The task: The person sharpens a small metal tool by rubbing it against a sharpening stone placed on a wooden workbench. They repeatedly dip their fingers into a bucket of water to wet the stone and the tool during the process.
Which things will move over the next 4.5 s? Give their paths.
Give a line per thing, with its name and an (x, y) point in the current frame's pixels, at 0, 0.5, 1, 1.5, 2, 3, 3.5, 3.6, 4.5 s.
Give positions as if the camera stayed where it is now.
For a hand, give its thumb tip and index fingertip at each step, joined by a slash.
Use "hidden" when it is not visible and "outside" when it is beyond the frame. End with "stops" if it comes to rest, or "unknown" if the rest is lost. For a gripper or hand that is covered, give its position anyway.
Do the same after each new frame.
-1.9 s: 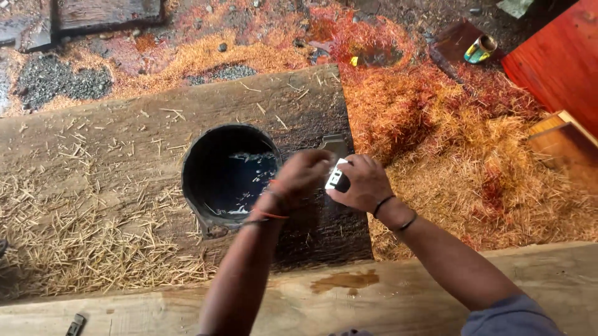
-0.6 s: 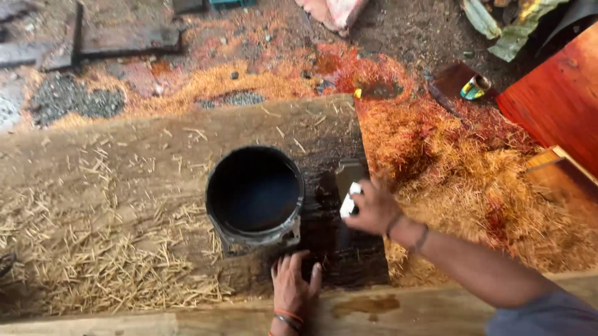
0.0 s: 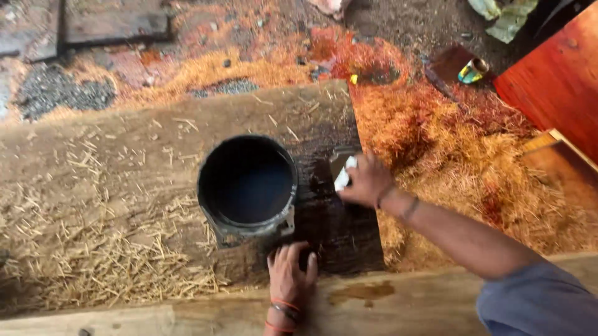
small metal blade in a silver and black holder: (346, 175) (344, 168) (344, 191) (344, 168) (347, 184) (353, 173) (351, 165) (347, 193) (342, 169)
right hand: (340, 187)/(352, 177) (339, 182)/(351, 169) (340, 206)/(348, 189) (340, 176)/(353, 169) (341, 196)/(351, 185) (347, 181)/(359, 175) (342, 172)/(358, 171) (341, 206)/(352, 191) (335, 178)/(348, 170)

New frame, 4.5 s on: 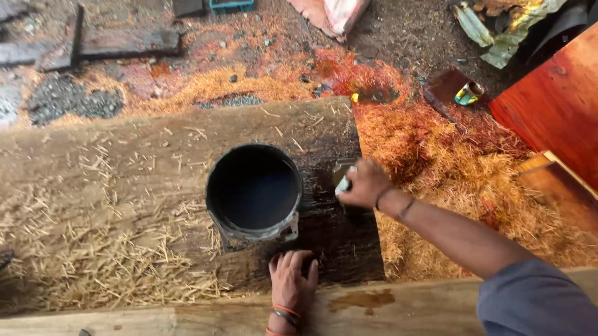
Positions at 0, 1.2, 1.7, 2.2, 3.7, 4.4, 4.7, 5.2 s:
small metal blade in a silver and black holder: (346, 181) (353, 198) (348, 176) (347, 206) (355, 176) (356, 175) (358, 179) (355, 181)
right hand: (338, 189)/(351, 182) (348, 209)/(358, 198) (340, 186)/(354, 174) (341, 219)/(352, 205) (346, 184)/(362, 180) (350, 180)/(365, 171) (352, 185)/(368, 182) (351, 187)/(360, 179)

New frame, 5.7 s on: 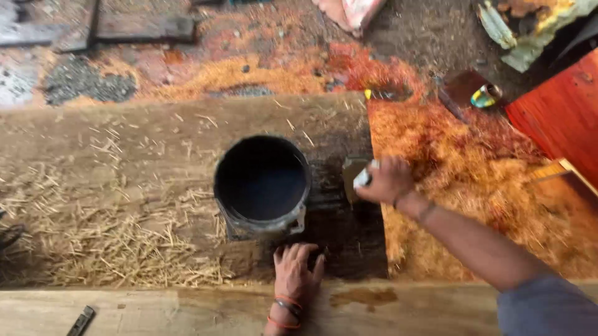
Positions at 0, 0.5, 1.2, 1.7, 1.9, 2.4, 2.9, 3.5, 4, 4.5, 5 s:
small metal blade in a silver and black holder: (364, 175) (355, 175) (350, 191) (352, 176) (350, 199) (349, 172) (353, 194) (360, 169) (363, 179) (364, 173) (363, 173)
right hand: (359, 184)/(374, 173) (346, 182)/(363, 172) (345, 199)/(359, 191) (345, 183)/(359, 178) (345, 210)/(356, 197) (343, 182)/(354, 170) (348, 207)/(358, 195) (353, 175)/(368, 168) (355, 187)/(365, 175) (359, 179)/(371, 171) (360, 180)/(373, 175)

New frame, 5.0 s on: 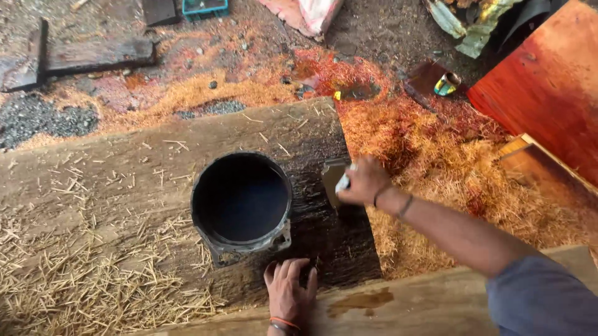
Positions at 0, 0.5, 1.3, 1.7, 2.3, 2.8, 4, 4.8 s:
small metal blade in a silver and black holder: (345, 180) (342, 179) (336, 207) (334, 191) (339, 204) (340, 172) (342, 198) (336, 179)
right hand: (342, 187)/(354, 180) (337, 182)/(351, 181) (331, 219)/(341, 205) (328, 203)/(336, 188) (334, 215)/(346, 204) (336, 177)/(351, 171) (336, 209)/(348, 198) (330, 188)/(344, 179)

